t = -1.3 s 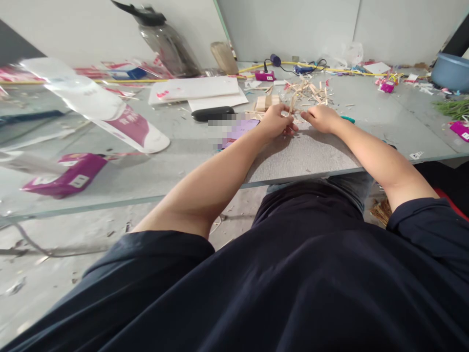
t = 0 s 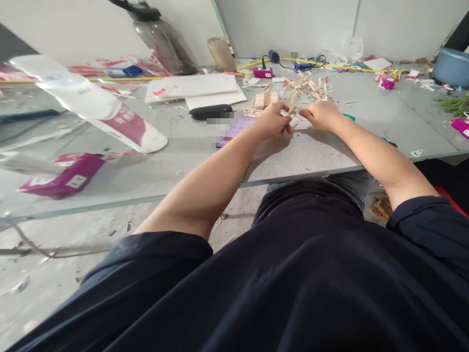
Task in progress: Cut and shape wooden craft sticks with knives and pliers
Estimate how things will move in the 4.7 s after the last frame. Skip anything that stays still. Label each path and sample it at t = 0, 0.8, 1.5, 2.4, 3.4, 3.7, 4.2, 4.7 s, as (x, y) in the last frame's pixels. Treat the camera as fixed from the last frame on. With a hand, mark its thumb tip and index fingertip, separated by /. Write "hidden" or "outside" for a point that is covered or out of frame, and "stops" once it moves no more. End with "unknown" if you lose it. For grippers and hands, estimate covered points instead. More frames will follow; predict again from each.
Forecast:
wooden craft stick: (292, 108) (286, 173) (287, 175) (285, 173) (297, 174) (296, 174) (292, 172) (290, 173)
small pink-handled knife: (297, 110) (291, 158) (283, 169) (282, 169) (283, 167) (283, 161) (290, 140) (295, 141)
left hand: (290, 124)/(292, 115) (293, 180)/(290, 161) (297, 177)/(288, 158) (289, 181)/(281, 159) (286, 179)/(286, 177) (285, 178)/(286, 177) (285, 183)/(285, 178) (284, 184)/(285, 178)
right hand: (297, 111)/(309, 122) (302, 157)/(306, 154) (297, 163)/(303, 165) (294, 166)/(307, 165) (293, 165)/(301, 162) (291, 157)/(296, 156) (285, 126)/(291, 128) (301, 143)/(293, 139)

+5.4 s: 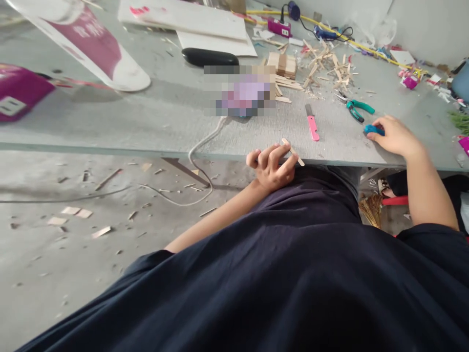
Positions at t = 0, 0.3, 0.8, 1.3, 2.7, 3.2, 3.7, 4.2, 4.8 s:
blue utility knife: (378, 131) (383, 111) (337, 135) (334, 140) (336, 152) (337, 157) (334, 162) stops
left hand: (287, 163)/(288, 159) (290, 164)/(288, 162) (292, 176)/(289, 163) (289, 176)/(287, 162) (287, 173)/(283, 161) (287, 171)/(286, 158) stops
right hand: (363, 134)/(372, 130) (379, 112)/(361, 100) (374, 113)/(343, 133) (378, 117)/(346, 138) (368, 129)/(348, 153) (356, 131)/(344, 157) (355, 117)/(338, 152) (364, 141)/(343, 160) (369, 157)/(339, 166)

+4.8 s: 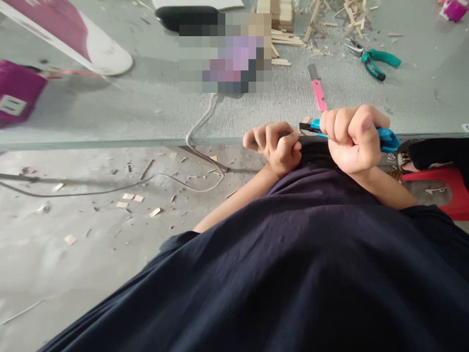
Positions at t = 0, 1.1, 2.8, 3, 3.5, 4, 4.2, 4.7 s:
blue utility knife: (349, 134) (352, 119) hidden (331, 165) (330, 166) (328, 167) stops
left hand: (293, 147)/(291, 137) (292, 149)/(287, 137) (292, 146)/(284, 143) stops
right hand: (398, 121)/(354, 138) (401, 66)/(364, 119) unknown

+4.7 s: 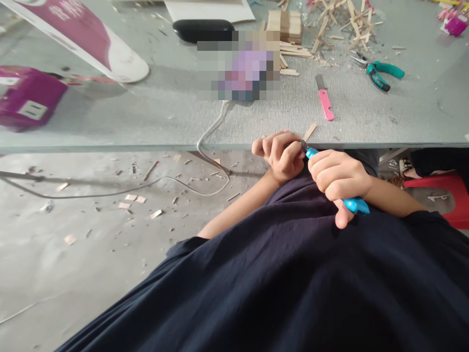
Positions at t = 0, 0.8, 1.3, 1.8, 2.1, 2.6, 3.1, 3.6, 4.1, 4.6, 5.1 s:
blue utility knife: (335, 179) (354, 151) (355, 147) (358, 133) (358, 138) (360, 137) (359, 138) (363, 115) (371, 100) (376, 110) (377, 119)
left hand: (296, 150)/(292, 147) (297, 153)/(300, 146) (302, 153)/(296, 146) (302, 153)/(295, 146) (301, 155)/(297, 146) (303, 151)/(295, 146) (301, 150)/(295, 146) (300, 151)/(298, 144) (297, 149)/(296, 144) (295, 146)/(298, 141) (311, 151)/(298, 130)
right hand: (357, 244)/(340, 204) (402, 159)/(362, 161) (401, 134)/(365, 148) (402, 118)/(368, 138) (383, 117)/(368, 141) (370, 133)/(365, 149) (393, 123)/(364, 143) (411, 34)/(365, 105) (408, 29)/(362, 88) (447, 59)/(389, 106) (409, 82)/(394, 120)

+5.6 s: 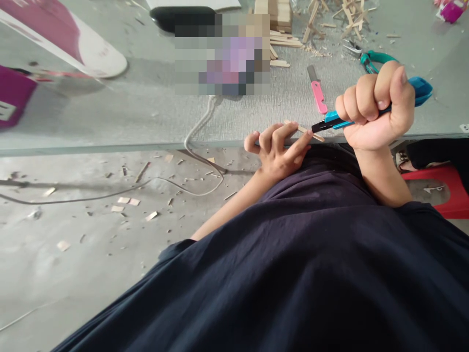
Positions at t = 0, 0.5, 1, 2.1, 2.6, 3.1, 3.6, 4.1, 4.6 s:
blue utility knife: (369, 109) (361, 108) (360, 110) (358, 113) (357, 115) (357, 124) (359, 118) (357, 125) (354, 135)
left hand: (305, 146)/(299, 135) (294, 145)/(288, 140) (298, 142)/(285, 141) (299, 140)/(287, 132) (296, 136)/(290, 119) (298, 136)/(290, 119) (301, 137)/(291, 119) (300, 138)/(292, 125) (299, 135)/(293, 127)
right hand: (396, 58)/(386, 107) (380, 56)/(374, 110) (381, 59)/(373, 112) (371, 27)/(350, 95) (429, 99)/(360, 117) (394, 74)/(353, 125) outside/(347, 63) (368, 31)/(352, 66) (394, 116)/(359, 142)

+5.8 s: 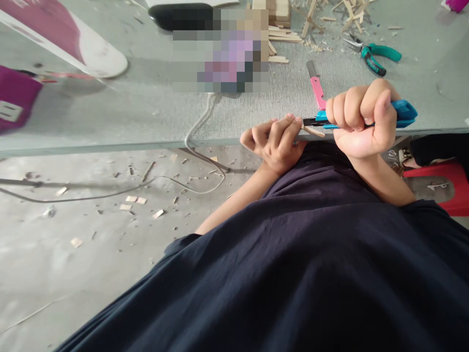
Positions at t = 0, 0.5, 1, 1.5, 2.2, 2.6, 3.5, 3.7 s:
blue utility knife: (358, 117) (357, 119) (357, 121) (356, 125) (355, 127) (362, 130) (358, 126) (358, 125)
right hand: (418, 78)/(366, 119) (422, 111)/(353, 122) (421, 115)/(354, 126) (388, 101)/(364, 134) (406, 112)/(368, 136) (421, 124)/(366, 134) (405, 107)/(367, 132) (374, 102)/(364, 131)

